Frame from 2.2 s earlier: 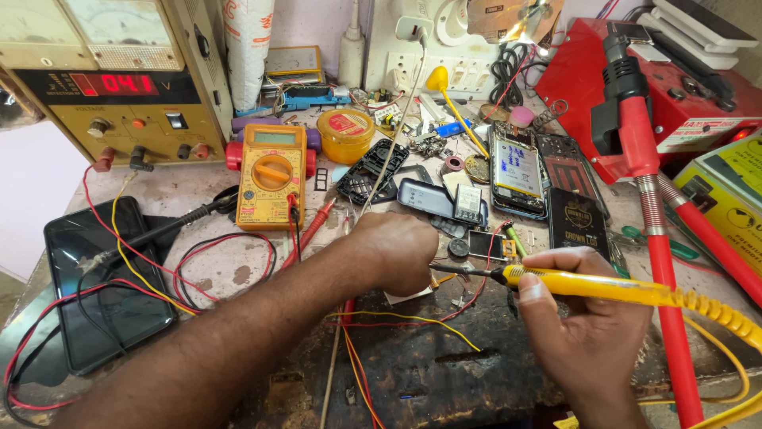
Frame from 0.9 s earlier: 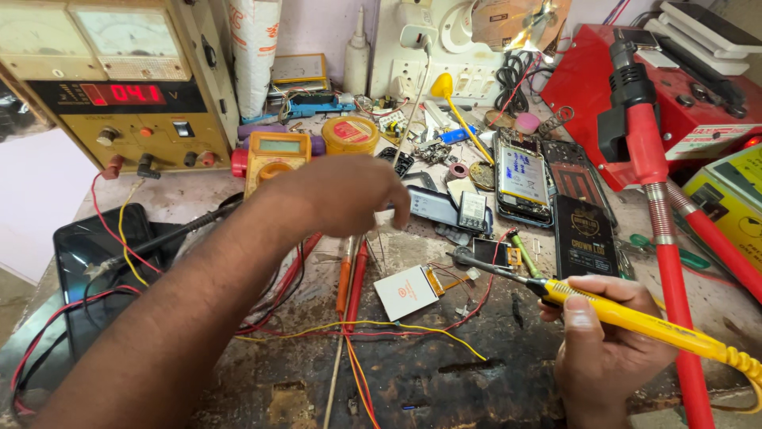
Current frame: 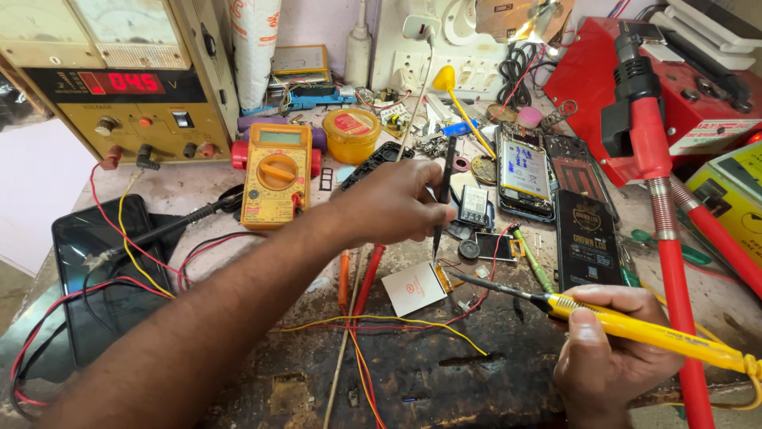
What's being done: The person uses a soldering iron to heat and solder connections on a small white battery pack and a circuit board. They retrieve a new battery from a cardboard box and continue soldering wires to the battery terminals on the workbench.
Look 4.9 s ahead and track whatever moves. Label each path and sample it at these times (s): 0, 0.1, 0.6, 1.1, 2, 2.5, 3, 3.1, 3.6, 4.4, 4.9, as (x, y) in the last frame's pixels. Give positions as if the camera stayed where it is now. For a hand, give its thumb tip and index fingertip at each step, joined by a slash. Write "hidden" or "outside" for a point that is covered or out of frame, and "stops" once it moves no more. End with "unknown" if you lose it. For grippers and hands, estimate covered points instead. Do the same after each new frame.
yellow soldering iron: (595, 317) (593, 315) (581, 313) (579, 312) (573, 299) (570, 281) (573, 280) (573, 279) (573, 281) (577, 296) (575, 296)
black tweezers: (444, 195) (439, 196) (432, 205) (429, 206) (430, 206) (431, 208) (433, 209) (432, 209) (431, 206) (438, 211) (439, 212)
left hand: (457, 215)/(440, 207) (453, 211)/(436, 206) (447, 221)/(430, 216) (443, 216)/(427, 214) (442, 222)/(426, 216) (444, 221)/(427, 218) (445, 222)/(429, 217) (446, 224)/(428, 219) (446, 220)/(430, 217) (449, 230)/(434, 224) (450, 228)/(436, 224)
right hand: (583, 307)/(583, 303) (581, 306)/(582, 302) (571, 305)/(570, 298) (568, 305)/(567, 299) (562, 292)/(565, 281) (559, 275)/(556, 267) (560, 273)/(559, 264) (560, 273)/(559, 264) (561, 275)/(560, 266) (562, 289)/(562, 278) (561, 291)/(561, 278)

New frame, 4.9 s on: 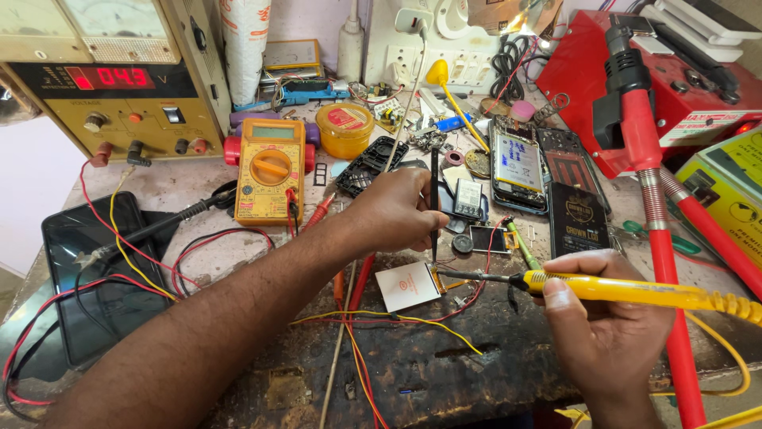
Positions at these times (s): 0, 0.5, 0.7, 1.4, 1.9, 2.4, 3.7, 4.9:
yellow soldering iron: (569, 286) (570, 290) (571, 289) (569, 289) (573, 306) (594, 205) (476, 121) (597, 206)
right hand: (556, 281)/(556, 268) (559, 284)/(558, 273) (558, 284)/(558, 273) (556, 284)/(556, 271) (558, 299)/(561, 288) (577, 202)/(586, 193) (444, 134)/(466, 95) (605, 197)/(600, 198)

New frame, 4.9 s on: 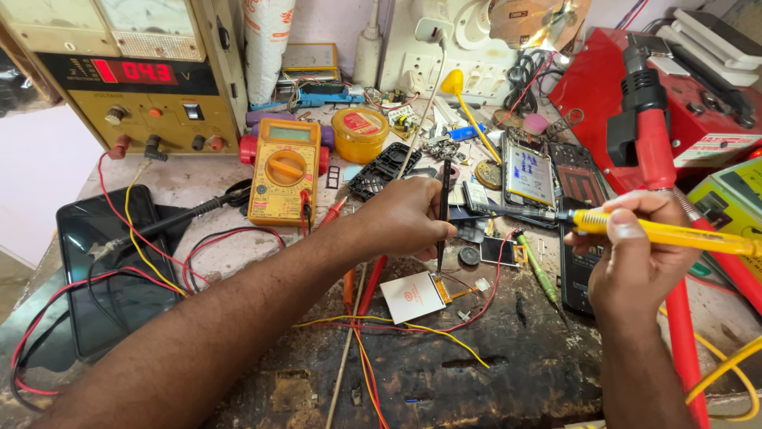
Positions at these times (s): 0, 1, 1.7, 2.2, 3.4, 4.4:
yellow soldering iron: (613, 224) (595, 228) (618, 202) (594, 208) (616, 273) (587, 285)
right hand: (622, 215)/(617, 216) (581, 213)/(587, 220) (603, 191)/(601, 195) (574, 198)/(588, 200) (617, 264)/(620, 258) (575, 275)/(581, 275)

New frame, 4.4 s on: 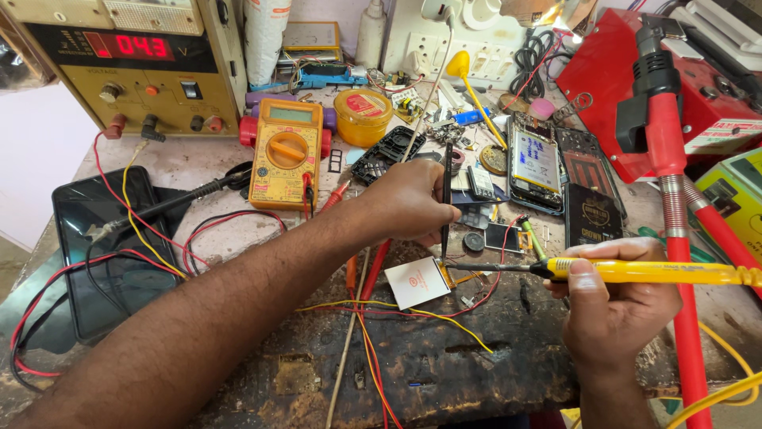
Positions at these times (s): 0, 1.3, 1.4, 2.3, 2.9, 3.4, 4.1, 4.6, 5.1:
yellow soldering iron: (593, 271) (593, 274) (592, 272) (594, 276) (595, 275) (588, 277) (586, 276) (588, 284) (587, 286)
black tweezers: (446, 200) (444, 194) (444, 194) (448, 194) (453, 219) (458, 241) (457, 243) (452, 242) (449, 241)
left hand: (457, 217)/(437, 215) (454, 212)/(435, 206) (455, 212)/(436, 207) (458, 213)/(441, 207) (443, 273)/(428, 247) (441, 310)/(429, 261) (439, 305)/(418, 271) (443, 304)/(424, 263) (433, 278)/(430, 263)
right hand: (582, 260)/(587, 261) (579, 261)/(584, 263) (578, 261)/(585, 262) (581, 261)/(584, 264) (583, 262)/(585, 266) (575, 263)/(584, 267) (566, 261)/(581, 264) (570, 269)/(586, 271) (569, 272)/(586, 273)

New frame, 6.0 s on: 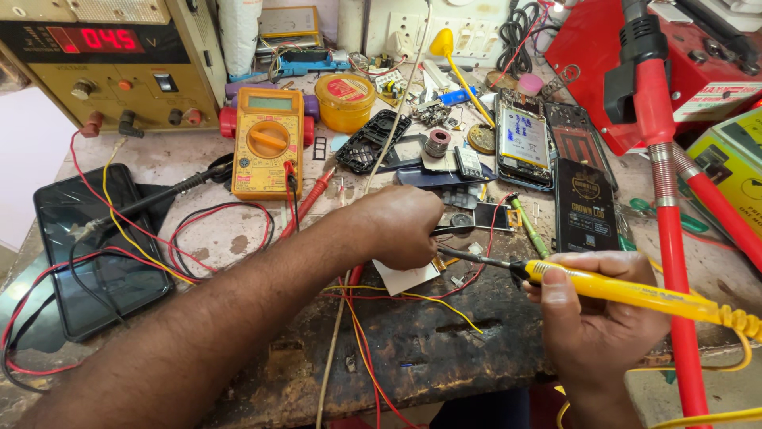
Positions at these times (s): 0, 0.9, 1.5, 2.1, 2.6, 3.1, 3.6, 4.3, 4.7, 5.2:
yellow soldering iron: (573, 280) (581, 293) (586, 298) (585, 298) (587, 301) (591, 305) (591, 299) (591, 299) (594, 306) (602, 310)
right hand: (554, 266)/(573, 270) (564, 277)/(580, 281) (568, 283)/(584, 284) (567, 283)/(582, 283) (570, 285)/(586, 289) (575, 289)/(587, 291) (576, 285)/(591, 289) (576, 283)/(589, 288) (579, 289)/(590, 295) (588, 293)/(598, 298)

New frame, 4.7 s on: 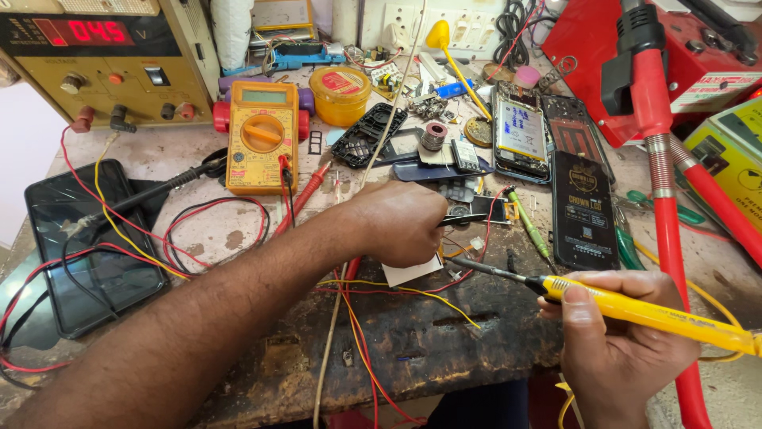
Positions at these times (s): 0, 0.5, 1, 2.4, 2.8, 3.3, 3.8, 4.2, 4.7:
yellow soldering iron: (592, 298) (600, 302) (595, 299) (596, 295) (599, 300) (622, 292) (626, 283) (622, 281) (599, 300)
black tweezers: (452, 219) (454, 221) (452, 221) (454, 222) (457, 219) (424, 159) (419, 135) (391, 110) (421, 217)
small white battery pack: (411, 266) (412, 266) (412, 267) (413, 267) (414, 265) (406, 211) (414, 196) (381, 175) (376, 175)
left hand: (429, 236)/(418, 234) (432, 237)/(420, 235) (431, 239)/(420, 235) (430, 238)/(420, 238) (435, 232)/(421, 233) (427, 176)/(419, 177) (424, 163)/(414, 157) (402, 131)/(385, 112) (420, 277)/(400, 233)
right hand: (577, 281)/(588, 287) (586, 286)/(596, 290) (580, 283)/(592, 289) (580, 278)/(592, 282) (586, 284)/(597, 288) (622, 281)/(626, 279) (626, 272)/(621, 274) (624, 269)/(619, 274) (590, 286)/(599, 286)

